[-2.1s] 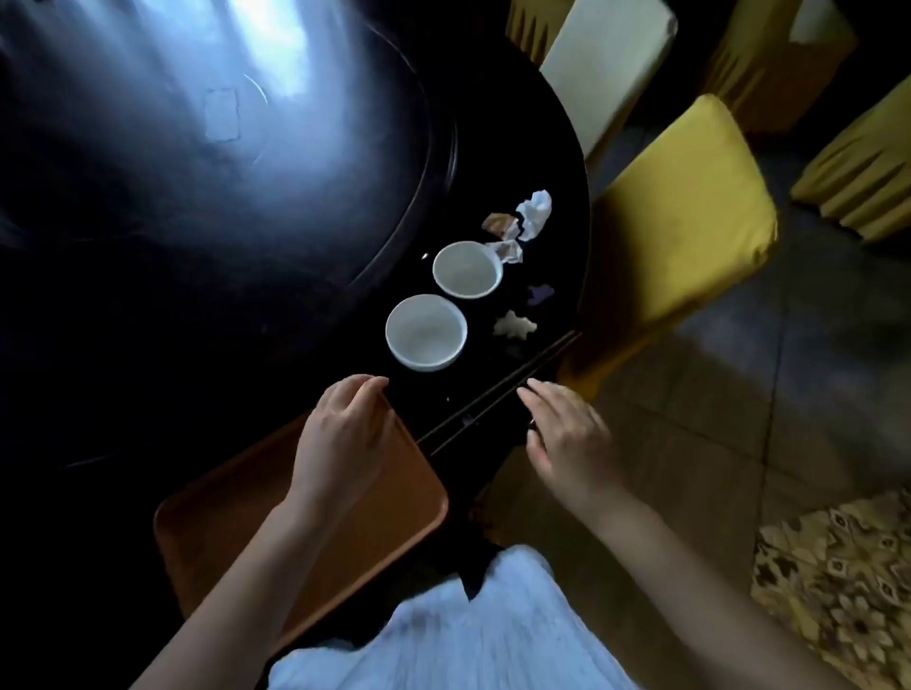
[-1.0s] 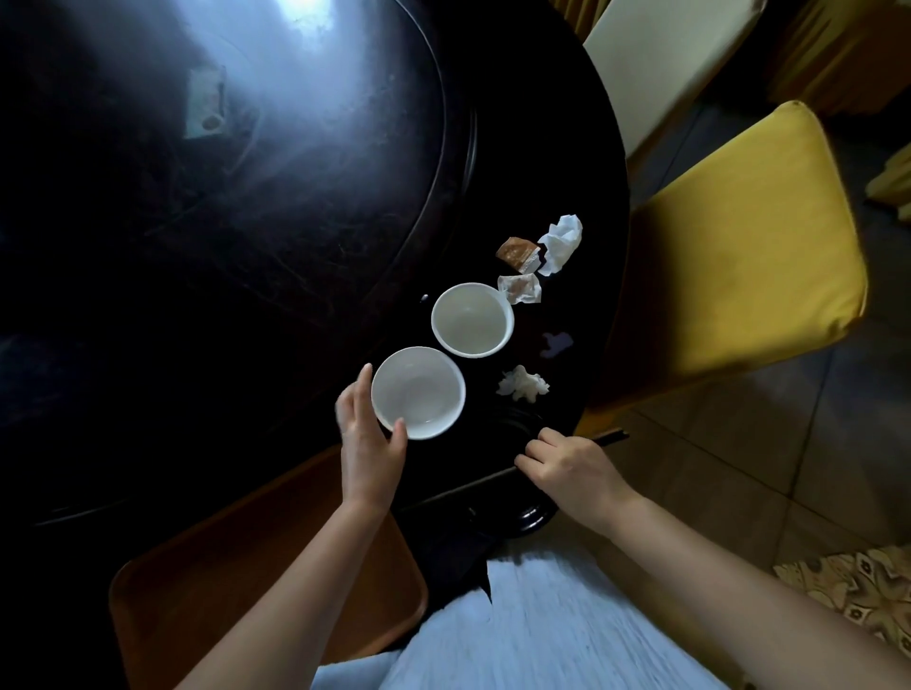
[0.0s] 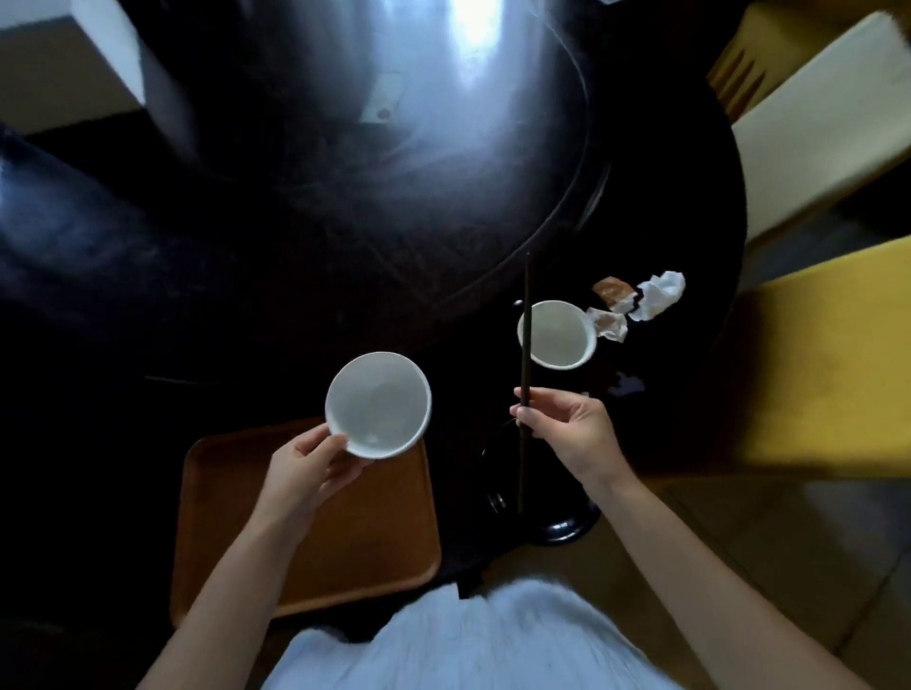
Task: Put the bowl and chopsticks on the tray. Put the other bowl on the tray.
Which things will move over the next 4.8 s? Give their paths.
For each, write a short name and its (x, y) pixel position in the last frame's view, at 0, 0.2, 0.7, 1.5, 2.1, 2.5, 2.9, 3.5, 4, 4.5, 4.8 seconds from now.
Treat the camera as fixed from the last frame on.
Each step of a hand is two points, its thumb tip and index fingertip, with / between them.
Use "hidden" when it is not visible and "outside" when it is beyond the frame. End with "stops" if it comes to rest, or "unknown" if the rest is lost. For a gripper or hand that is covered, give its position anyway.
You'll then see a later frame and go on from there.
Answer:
white bowl: (379, 405) (298, 454) (247, 507) (230, 509) (226, 488) (226, 470) stops
pair of dark chopsticks: (525, 384) (466, 391) (346, 415) (310, 443) (315, 441) (319, 429) (317, 430) (307, 433) stops
black saucer: (548, 498) (548, 498) (548, 498) (548, 498) (548, 498) (548, 498) (548, 498) (548, 498) (548, 498) (544, 478) (545, 478)
left hand: (346, 434)/(351, 420) (266, 485)/(267, 464) (209, 537)/(220, 514) (185, 536)/(194, 523) (186, 518)/(202, 505) (185, 499)/(200, 486) (182, 510)/(194, 497) (407, 498)/(414, 466) (498, 458)/(480, 414) (489, 462)/(478, 448) (486, 471)/(491, 464)
right hand: (517, 412)/(515, 393) (462, 421)/(458, 401) (357, 437)/(350, 421) (329, 444)/(321, 449) (341, 443)/(339, 444) (344, 433)/(335, 431) (341, 452)/(336, 430) (505, 433)/(509, 405) (582, 371)/(579, 343) (583, 344)/(591, 320) (580, 350)/(583, 331)

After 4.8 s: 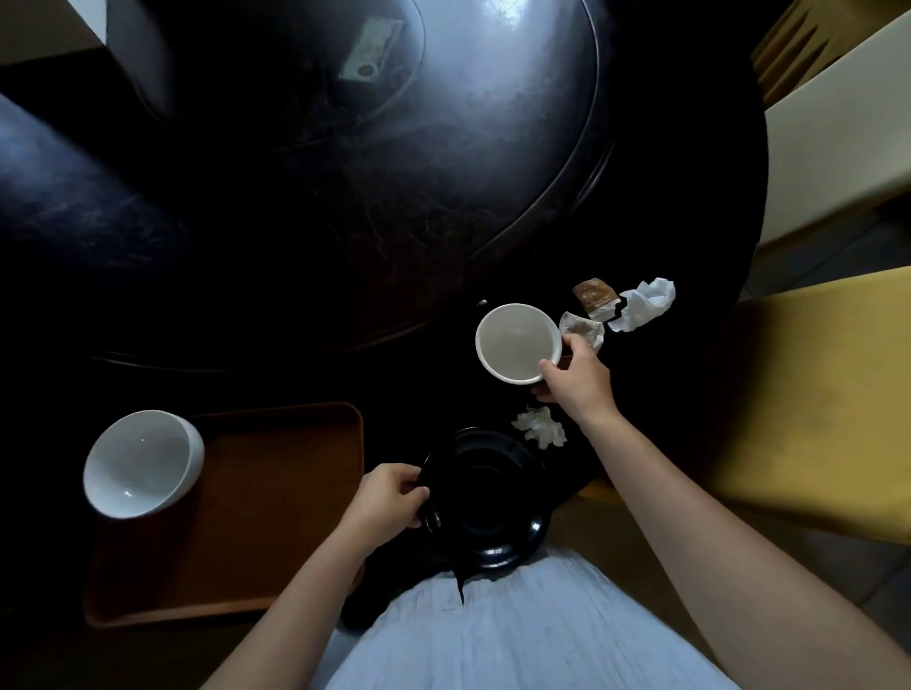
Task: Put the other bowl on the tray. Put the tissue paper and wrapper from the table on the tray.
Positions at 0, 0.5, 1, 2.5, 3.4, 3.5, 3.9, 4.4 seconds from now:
black cup with white inside: (518, 344) (518, 343) (481, 353) (258, 469) (263, 471) (258, 473) (267, 469) (267, 469)
black saucer: (484, 501) (377, 483) (290, 477) (260, 507) (310, 457) stops
left hand: (424, 484)/(433, 477) (322, 506)/(330, 490) (250, 513)/(257, 500) (239, 515)/(230, 512) (231, 527)/(237, 520) (222, 546)/(228, 537) (295, 515)/(305, 503) (527, 456)/(535, 409)
right hand: (544, 362)/(552, 339) (547, 363)/(550, 344) (511, 374)/(515, 360) (246, 504)/(267, 404) (249, 528)/(252, 418) (244, 513)/(260, 422) (399, 505)/(409, 504) (623, 388)/(635, 345)

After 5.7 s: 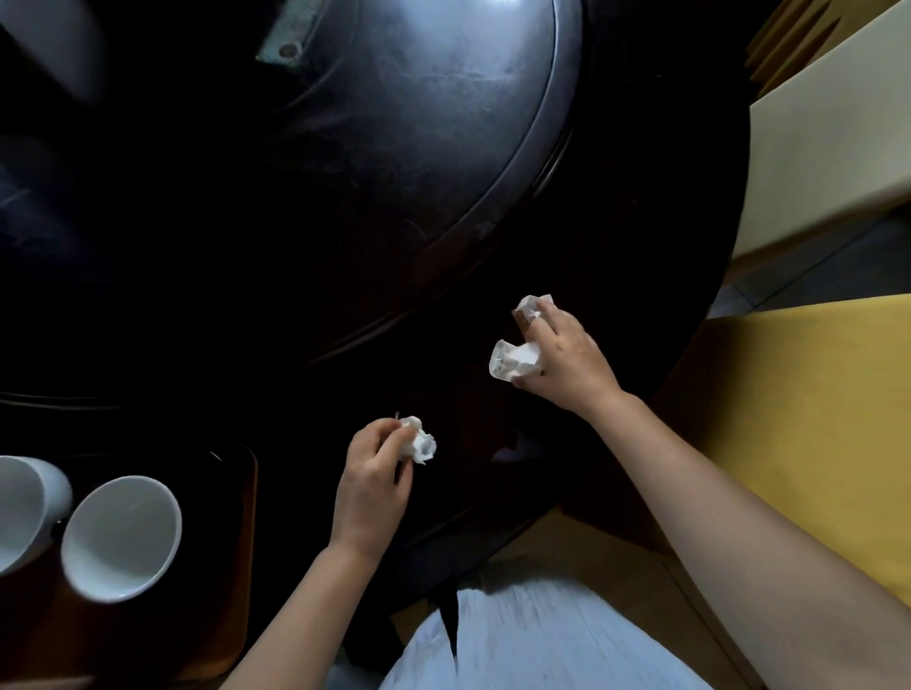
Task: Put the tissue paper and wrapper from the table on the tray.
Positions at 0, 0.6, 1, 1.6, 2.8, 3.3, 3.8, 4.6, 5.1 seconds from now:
small crumpled tissue: (417, 441) (406, 446) (402, 446) (395, 449) (50, 641) (26, 628) (49, 618) (39, 622) (39, 622)
large white tissue: (518, 359) (513, 358) (530, 316) (522, 313) (204, 564) (116, 635) (118, 634) (122, 646) (87, 650)
brown and white wrapper: (532, 309) (532, 314) (519, 339) hidden (186, 613) hidden hidden hidden hidden
left hand: (408, 467)/(412, 433) (397, 472)/(402, 437) (392, 471)/(394, 439) (386, 478)/(388, 443) (35, 685)/(14, 645) outside/(3, 626) (36, 672)/(36, 608) outside/(23, 662) outside/(84, 661)
right hand: (513, 376)/(530, 331) (531, 362)/(526, 346) (534, 331)/(533, 334) (526, 335)/(554, 318) (179, 611)/(192, 583) (99, 663)/(133, 644) outside/(158, 622) (146, 689)/(126, 676) (116, 675)/(96, 676)

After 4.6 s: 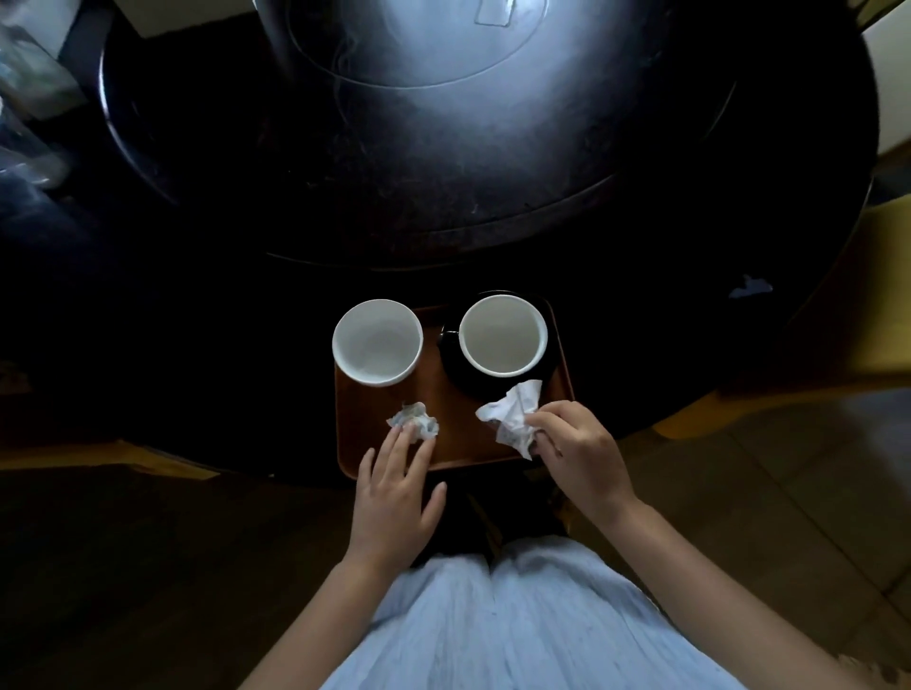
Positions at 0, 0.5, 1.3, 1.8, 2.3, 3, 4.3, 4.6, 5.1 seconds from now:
large white tissue: (512, 414) (511, 401) (707, 344) (798, 263) (761, 269) (733, 298) (724, 284) (747, 314) (746, 298)
left hand: (442, 482)/(430, 436) (484, 478)/(480, 431) (579, 428)/(547, 400) (663, 376)/(634, 343) (657, 377)/(628, 345) stops
right hand: (545, 436)/(534, 424) (539, 414)/(532, 409) (732, 354)/(734, 345) (830, 261)/(822, 251) (786, 283)/(769, 261) (758, 303)/(740, 303) (741, 276)/(727, 275) (757, 324)/(748, 319) (759, 301)/(748, 298)

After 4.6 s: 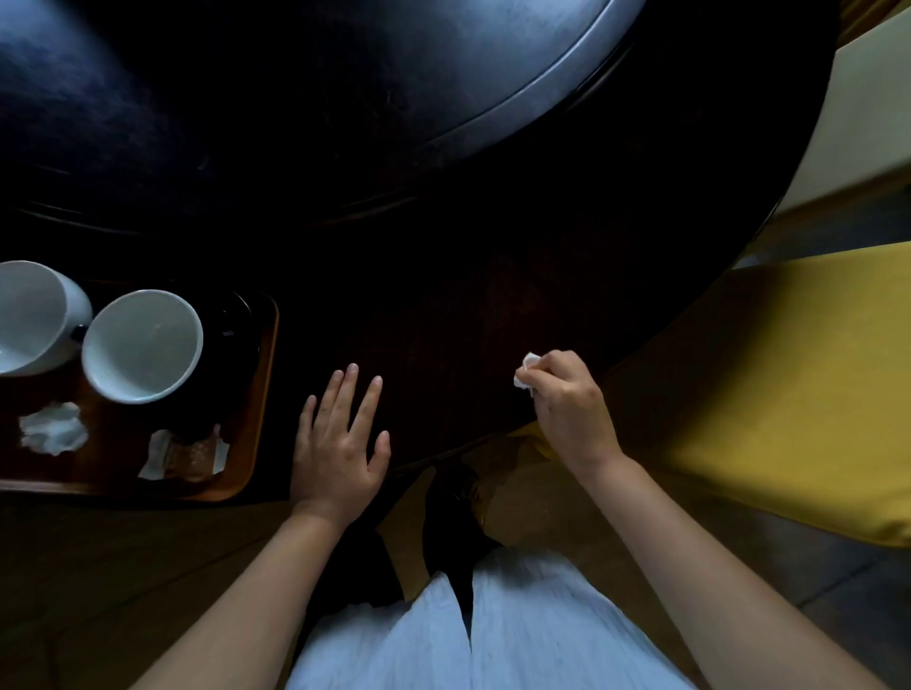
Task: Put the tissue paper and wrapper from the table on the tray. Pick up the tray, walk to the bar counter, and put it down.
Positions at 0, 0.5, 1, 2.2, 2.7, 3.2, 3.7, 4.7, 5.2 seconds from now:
brown tray: (102, 398) (102, 398) (102, 398) (102, 398) (102, 398) (102, 398) (102, 398) (122, 394) (107, 397)
large white tissue: (527, 373) (536, 351) (476, 432) (208, 455) (223, 460) (208, 457) (208, 457) (208, 457) (196, 457)
left hand: (382, 428)/(372, 379) (382, 430)/(372, 380) (384, 431)/(371, 378) (113, 573)/(151, 506) (69, 565)/(100, 498) (51, 565)/(78, 495) outside outside outside
right hand: (530, 388)/(522, 379) (544, 359)/(535, 352) (486, 444)/(471, 434) (220, 472)/(210, 451) (225, 514)/(216, 474) (171, 508)/(207, 452) (231, 437)/(266, 394) (269, 391)/(285, 382) (261, 392)/(268, 384)

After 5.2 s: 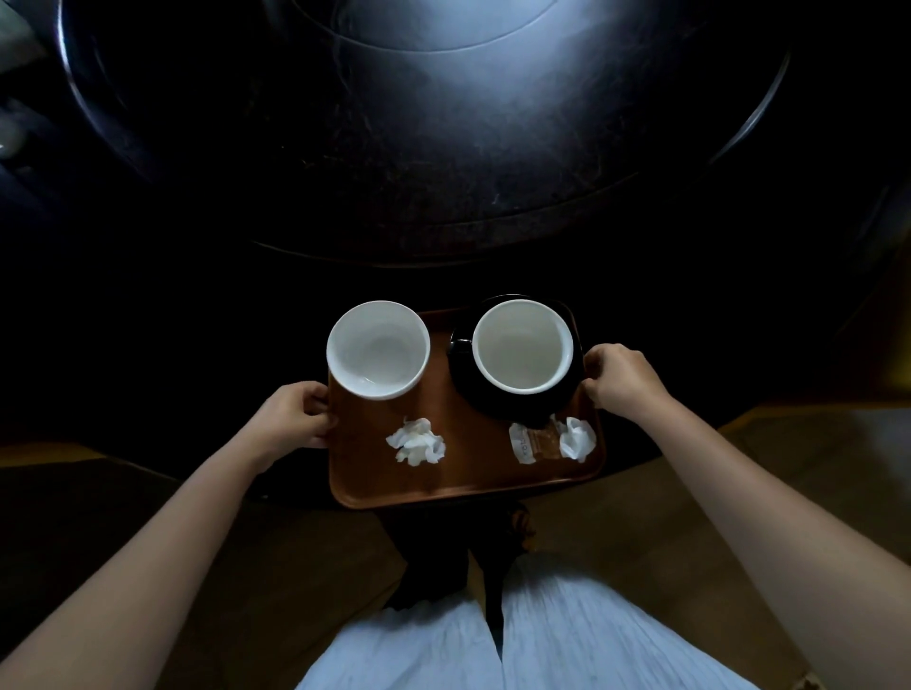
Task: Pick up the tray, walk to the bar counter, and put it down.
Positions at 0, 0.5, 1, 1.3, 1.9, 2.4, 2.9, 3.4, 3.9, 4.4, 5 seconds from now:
white bowl: (379, 350) (375, 356) (291, 380) (195, 460) outside outside hidden hidden hidden hidden hidden
pair of dark chopsticks: (444, 320) (443, 322) (370, 323) (268, 368) outside outside hidden hidden hidden hidden hidden
black cup with white inside: (522, 346) (522, 353) (469, 346) (382, 374) outside hidden hidden hidden hidden hidden hidden
black saucer: (514, 403) (514, 412) (471, 414) (413, 440) outside outside outside hidden hidden hidden hidden
brown tray: (461, 407) (462, 412) (413, 428) (353, 471) outside outside outside hidden hidden hidden hidden
small crumpled tissue: (416, 442) (414, 449) (361, 484) (310, 550) outside outside outside outside outside hidden hidden
large white tissue: (576, 438) (577, 448) (552, 448) (499, 461) outside outside outside outside hidden hidden hidden
brown and white wrapper: (538, 442) (538, 449) (510, 456) (459, 477) outside outside outside outside hidden hidden hidden
left hand: (335, 417)/(340, 401) (329, 419)/(340, 402) (249, 472)/(260, 434) (178, 570)/(179, 527) outside outside unknown
right hand: (589, 380)/(585, 373) (586, 384)/(582, 377) (556, 371)/(546, 359) (499, 363)/(478, 364) (218, 601)/(191, 614) outside outside unknown

